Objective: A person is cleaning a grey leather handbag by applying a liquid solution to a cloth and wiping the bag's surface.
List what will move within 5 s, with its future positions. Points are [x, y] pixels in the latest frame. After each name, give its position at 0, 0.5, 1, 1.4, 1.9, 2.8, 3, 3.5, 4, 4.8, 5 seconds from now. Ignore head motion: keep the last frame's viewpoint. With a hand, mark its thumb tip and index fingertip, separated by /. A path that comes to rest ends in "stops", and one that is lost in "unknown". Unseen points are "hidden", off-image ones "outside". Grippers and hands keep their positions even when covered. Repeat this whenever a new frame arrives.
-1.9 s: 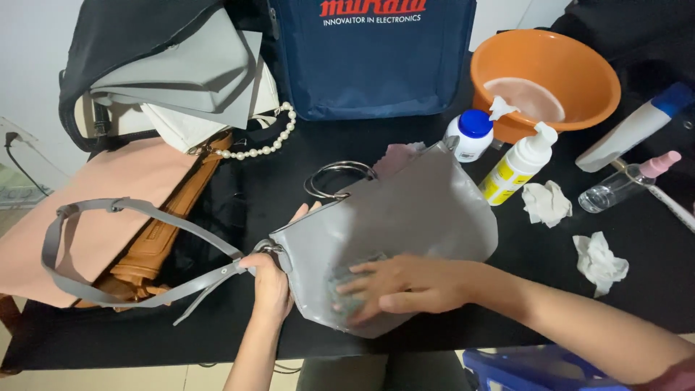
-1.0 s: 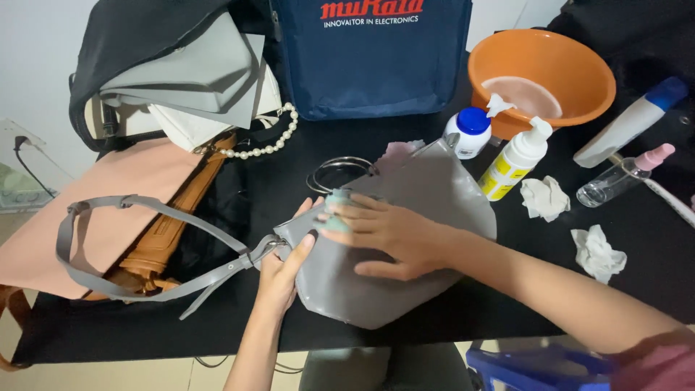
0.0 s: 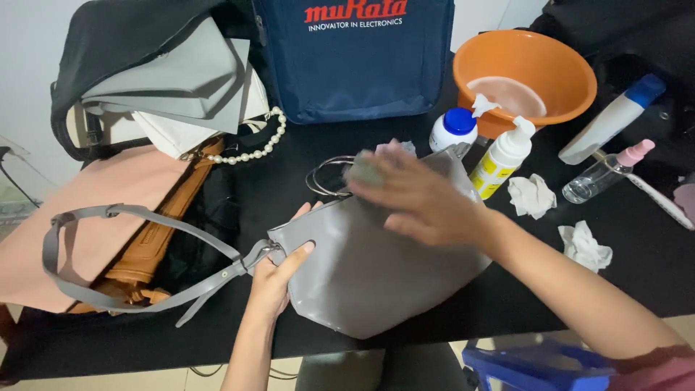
grey leather handbag: [380, 244] [383, 236] [382, 240] [382, 239] [384, 237] [382, 237] [382, 238] [378, 239] [378, 238] [374, 229] [374, 228]
green cloth: [366, 172] [406, 243] [479, 235] [388, 182] [439, 249] [453, 206] [467, 233] [483, 309] [541, 233] stops
white wipe: [482, 105] [482, 105] [482, 105] [482, 105] [482, 105] [482, 105] [482, 105] [482, 105] [482, 105] [490, 63] [491, 90]
left hand: [313, 244]/[306, 207] [309, 238]/[303, 204] [312, 240]/[307, 206] [308, 239]/[304, 205] [308, 237]/[302, 205] [307, 237]/[301, 203] [307, 237]/[302, 204] [300, 235]/[296, 206] [288, 233]/[296, 205] [285, 223]/[295, 202] [285, 225]/[293, 204]
right hand: [386, 225]/[350, 191] [427, 280]/[396, 273] [524, 176]/[464, 226] [391, 229]/[375, 182] [460, 288]/[425, 256] [462, 250]/[448, 202] [477, 277]/[461, 235] [516, 296]/[512, 320] [592, 80]/[594, 81] [491, 55]/[505, 65] [503, 78]/[501, 85]

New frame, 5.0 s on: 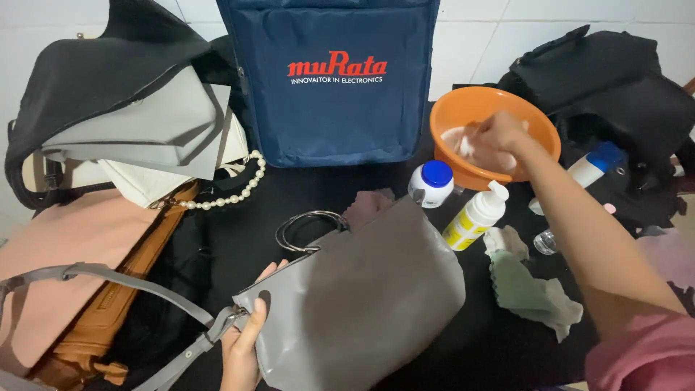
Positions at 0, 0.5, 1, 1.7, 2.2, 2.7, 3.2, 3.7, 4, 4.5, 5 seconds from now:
white wipe: [467, 144] [470, 144] [472, 144] [470, 149] [469, 150] [477, 138] [470, 151] [471, 154] [465, 150] [498, 131] [505, 124]
right hand: [478, 133]/[476, 138] [473, 155]/[481, 162] [480, 135]/[484, 144] [471, 151]/[472, 154] [475, 146]/[484, 157] [491, 118]/[493, 131] [482, 146]/[487, 144] [471, 149]/[485, 156] [476, 160]/[467, 157] [488, 112]/[480, 119] [499, 98]/[511, 118]

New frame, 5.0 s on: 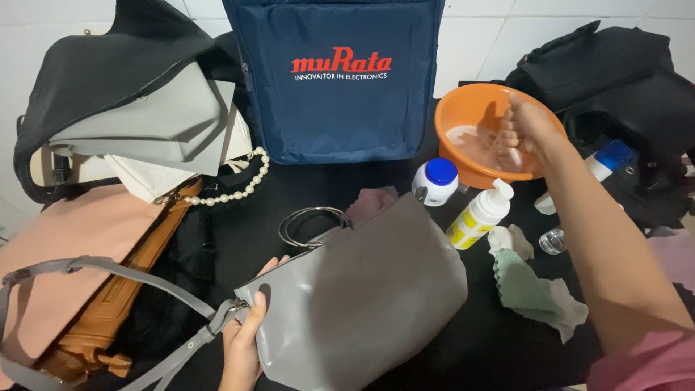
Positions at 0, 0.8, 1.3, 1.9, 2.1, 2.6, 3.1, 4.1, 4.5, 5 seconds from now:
white wipe: [513, 122] [507, 109] [513, 98] [521, 83] [523, 78] [494, 72] [371, 221] [385, 163] [376, 157] [425, 196]
left hand: [261, 290]/[272, 260] [261, 291]/[273, 260] [259, 288]/[272, 259] [265, 288]/[274, 259] [259, 287]/[273, 263] [262, 294]/[267, 303] [387, 235]/[383, 207] [380, 155]/[380, 171] [352, 141]/[350, 154] [409, 189]/[413, 195]
right hand: [507, 95]/[520, 116] [503, 103]/[492, 107] [549, 52]/[551, 74] [492, 134]/[502, 140] [512, 89]/[515, 82] [489, 79]/[481, 60] [385, 227]/[384, 177] [397, 169]/[393, 156] [401, 154]/[398, 165] [428, 196]/[426, 194]

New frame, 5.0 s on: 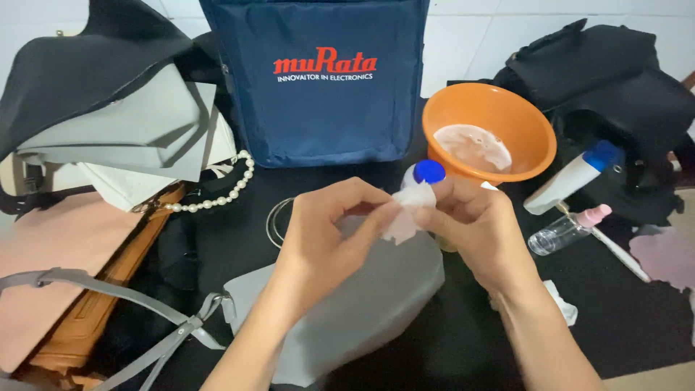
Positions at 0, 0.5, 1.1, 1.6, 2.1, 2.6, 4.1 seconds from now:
white wipe: [408, 211] [381, 197] [330, 166] [310, 232] [350, 238] [359, 268] [396, 209]
white lotion bottle with blue flip cap: [570, 178] [570, 178] [569, 181] outside [418, 296] [410, 307] [501, 219]
left hand: [391, 205]/[395, 211] [327, 162]/[365, 165] [315, 179]/[321, 148] [285, 183]/[319, 208] [385, 246]/[357, 237] [379, 225]/[357, 248] [387, 205]/[384, 203]
right hand: [412, 209]/[411, 207] [492, 217]/[469, 200] [561, 194]/[559, 180] [690, 106]/[670, 95] [423, 302]/[392, 285] [400, 333]/[392, 319] [510, 191]/[469, 178]

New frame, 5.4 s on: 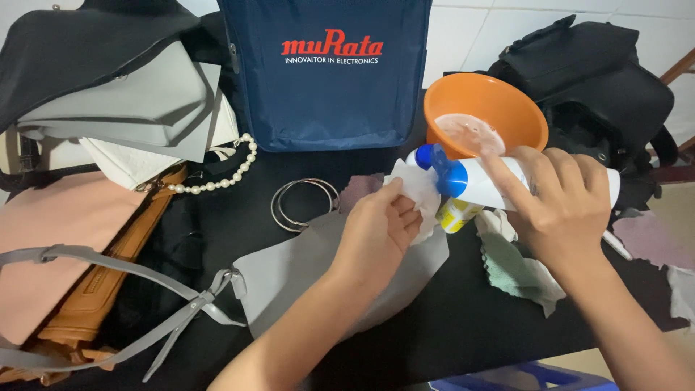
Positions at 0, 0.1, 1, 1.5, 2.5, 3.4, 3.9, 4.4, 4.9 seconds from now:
white wipe: [417, 191] [418, 191] [386, 167] [392, 170] [401, 168] [501, 122] [491, 148] stops
white lotion bottle with blue flip cap: [525, 184] [525, 182] [660, 154] [629, 145] [557, 145] stops
left hand: [403, 182]/[397, 180] [400, 181]/[397, 179] [356, 159]/[370, 143] [361, 165]/[367, 149] [379, 160]/[387, 137] [333, 177]/[367, 132] [233, 164]/[303, 127] [169, 164]/[279, 130] [141, 168]/[256, 136]
right hand: [531, 162]/[487, 142] [533, 164]/[490, 139] [669, 172]/[667, 105] [649, 119]/[667, 109] [597, 125]/[532, 123] [511, 108]/[502, 84] [466, 132]/[476, 123] [457, 113]/[454, 130] [493, 77]/[490, 113]

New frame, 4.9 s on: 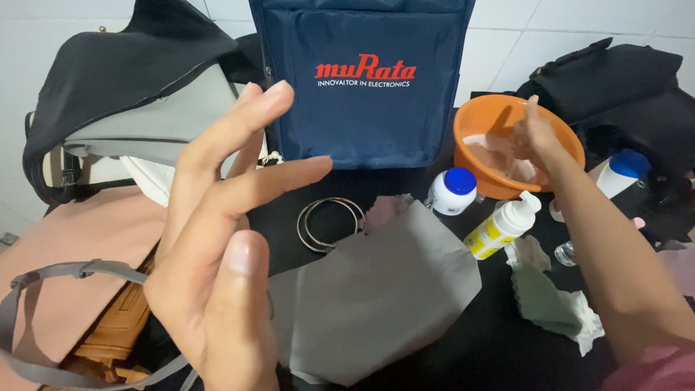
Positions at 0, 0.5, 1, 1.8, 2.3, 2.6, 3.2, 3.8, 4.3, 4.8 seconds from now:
white wipe: [522, 165] [512, 144] [517, 140] [513, 150] hidden hidden hidden hidden [432, 185] [371, 240]
left hand: [241, 229]/[323, 175] [243, 223]/[321, 173] [244, 223]/[319, 170] [361, 218]/[378, 189] [397, 250]/[396, 212] [397, 247]/[392, 211] [412, 258]/[410, 215] [411, 262]/[405, 222] [407, 235]/[396, 205] [376, 252]/[365, 236]
right hand: [527, 95]/[522, 132] [508, 131]/[505, 138] [517, 149]/[511, 145] [502, 144]/[497, 148] [538, 109]/[533, 132] [558, 70]/[559, 99] [526, 137]/[517, 130] [545, 125]/[531, 141] [445, 193]/[434, 203] [363, 250]/[367, 246]

